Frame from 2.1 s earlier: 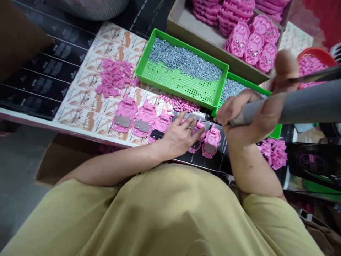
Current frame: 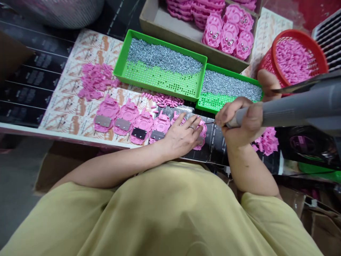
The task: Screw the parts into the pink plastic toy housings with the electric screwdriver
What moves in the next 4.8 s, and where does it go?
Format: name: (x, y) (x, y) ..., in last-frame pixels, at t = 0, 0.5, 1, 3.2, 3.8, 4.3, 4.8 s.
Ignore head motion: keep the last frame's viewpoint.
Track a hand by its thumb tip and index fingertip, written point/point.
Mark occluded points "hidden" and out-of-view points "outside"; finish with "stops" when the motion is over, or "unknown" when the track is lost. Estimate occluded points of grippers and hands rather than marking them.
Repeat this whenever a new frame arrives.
grey electric screwdriver: (285, 110) (281, 113) (269, 28) hidden (272, 110) (276, 107) outside
pink toy housing with grey plate: (126, 118) (126, 118) (126, 118) (126, 118) (126, 118) (126, 118) (122, 124)
left hand: (202, 139)/(203, 126) (201, 140)/(202, 124) (198, 141)/(199, 125) (197, 143)/(200, 126) (197, 144)/(201, 126) (198, 144)/(201, 127) (153, 131)/(153, 112)
right hand: (246, 106)/(225, 126) (231, 112)/(239, 92) (214, 34)/(205, 47) unknown

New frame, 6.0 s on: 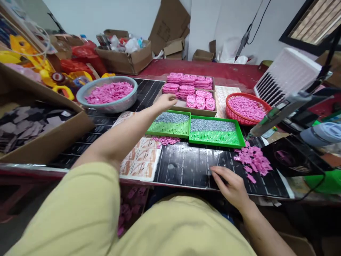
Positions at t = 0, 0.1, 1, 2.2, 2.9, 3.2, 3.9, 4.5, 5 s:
stack of pink toy housings: (191, 102) (191, 102) hidden hidden (201, 162) (206, 160) (222, 163) (216, 159) (225, 165)
pink toy housing with printed face: hidden hidden hidden hidden hidden (199, 167) (201, 170) (180, 162) (181, 159)
left hand: (176, 104)/(177, 101) (185, 97)/(184, 96) unknown
right hand: (214, 176)/(210, 171) (222, 175)/(218, 171) (233, 169)/(232, 163) (226, 171)/(227, 160) (198, 171)/(203, 153) (202, 170)/(208, 152) (219, 172)/(224, 156) (211, 168)/(219, 153) (224, 175)/(229, 159)

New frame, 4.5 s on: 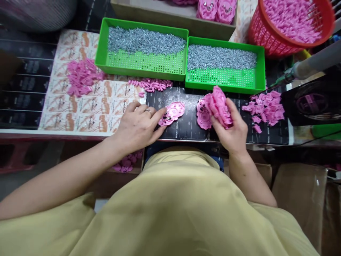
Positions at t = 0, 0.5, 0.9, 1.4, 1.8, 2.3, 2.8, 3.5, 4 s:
stack of pink toy housings: (220, 107) (229, 115) (237, 111) (247, 107) (264, 118) (241, 115) (236, 105) (234, 119) (232, 112)
pink toy housing with printed face: (172, 114) (172, 111) (172, 108) (172, 108) (172, 108) (172, 108) (156, 110) (145, 113) (145, 113)
pink toy housing with printed face: (204, 113) (205, 117) (201, 113) (162, 116) stops
pink toy housing with printed face: hidden hidden (225, 114) (229, 116) (236, 120) (216, 115) (194, 112) (193, 111) (179, 117)
pink toy housing with printed face: hidden hidden hidden hidden hidden hidden (217, 117) (211, 116) (196, 117)
left hand: (165, 126)/(167, 109) (197, 120)/(210, 118) (204, 125)/(210, 108) (213, 123)/(221, 110) (233, 125)/(238, 113) (217, 124)/(209, 117) (198, 122)/(189, 115) (215, 130)/(220, 116) (194, 132)/(204, 118)
right hand: (212, 119)/(226, 99) (225, 126)/(237, 107) (229, 120)/(240, 105) (239, 117)/(251, 103) (252, 128)/(269, 113) (234, 125)/(242, 111) (225, 117)/(235, 102) (228, 130)/(236, 113) (224, 124)/(230, 111)

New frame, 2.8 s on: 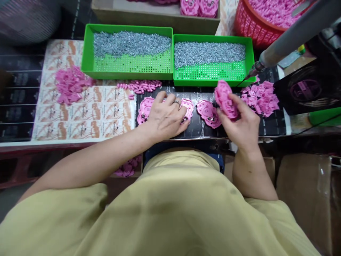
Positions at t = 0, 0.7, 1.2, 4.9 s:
stack of pink toy housings: (226, 100) (226, 114) (223, 106) hidden
pink toy housing with printed face: (146, 112) (133, 115) stops
pink toy housing with printed face: (185, 110) (185, 109) (170, 117) (170, 117)
pink toy housing with printed face: (209, 114) (204, 113) (188, 116) (187, 117)
left hand: (191, 121)/(181, 114) (208, 127)/(212, 112) (188, 131)/(196, 116) outside
right hand: (216, 113)/(224, 96) (221, 126)/(228, 108) (216, 119)/(221, 107) unknown

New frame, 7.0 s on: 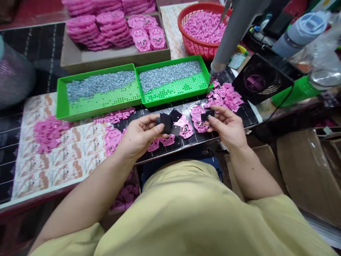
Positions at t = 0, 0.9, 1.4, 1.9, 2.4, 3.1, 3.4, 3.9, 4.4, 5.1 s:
bunch of dark flat plates: (169, 122) (175, 133) (180, 142) (165, 139) (160, 134) (142, 152) (143, 152) (147, 156) (141, 163) (128, 167)
small black plate: (207, 116) (202, 124) stops
small black plate: hidden hidden hidden (184, 131) hidden hidden hidden hidden (170, 139) (170, 139)
small grey plate: hidden hidden hidden hidden (173, 140) (166, 137) stops
small dark plate: hidden hidden hidden hidden hidden hidden hidden hidden (147, 157) (149, 144)
left hand: (169, 127)/(165, 118) (175, 136)/(173, 129) (180, 144)/(179, 135) (164, 141)/(163, 131) (160, 138)/(157, 128) (142, 156)/(146, 144) (146, 156)/(147, 146) (149, 157)/(151, 151) (145, 163)/(149, 158) (136, 163)/(139, 160)
right hand: (209, 118)/(211, 109) (210, 130)/(205, 127) (188, 136)/(185, 128) (185, 128)/(184, 125) (177, 142)/(177, 141) (175, 139)/(170, 142) (175, 138)/(167, 141) (156, 146)/(161, 144) (164, 159)/(155, 160) (157, 145)/(155, 143)

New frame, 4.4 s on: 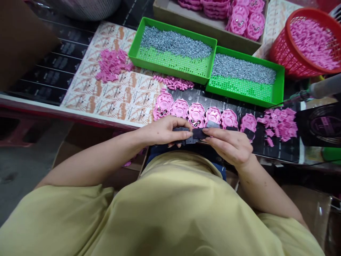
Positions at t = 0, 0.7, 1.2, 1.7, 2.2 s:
bunch of dark flat plates: (185, 136) (170, 132) (180, 138) (156, 134) (159, 133)
small dark plate: (199, 134) (196, 123) (193, 123) (193, 123) hidden
left hand: (194, 139)/(192, 135) (181, 133)/(180, 132) (192, 138)/(187, 136) (167, 131)/(167, 129) (165, 137)/(167, 129)
right hand: (206, 144)/(204, 141) (200, 128)/(200, 124) (189, 145)/(186, 134) (185, 128)/(184, 119) (171, 130)/(171, 119)

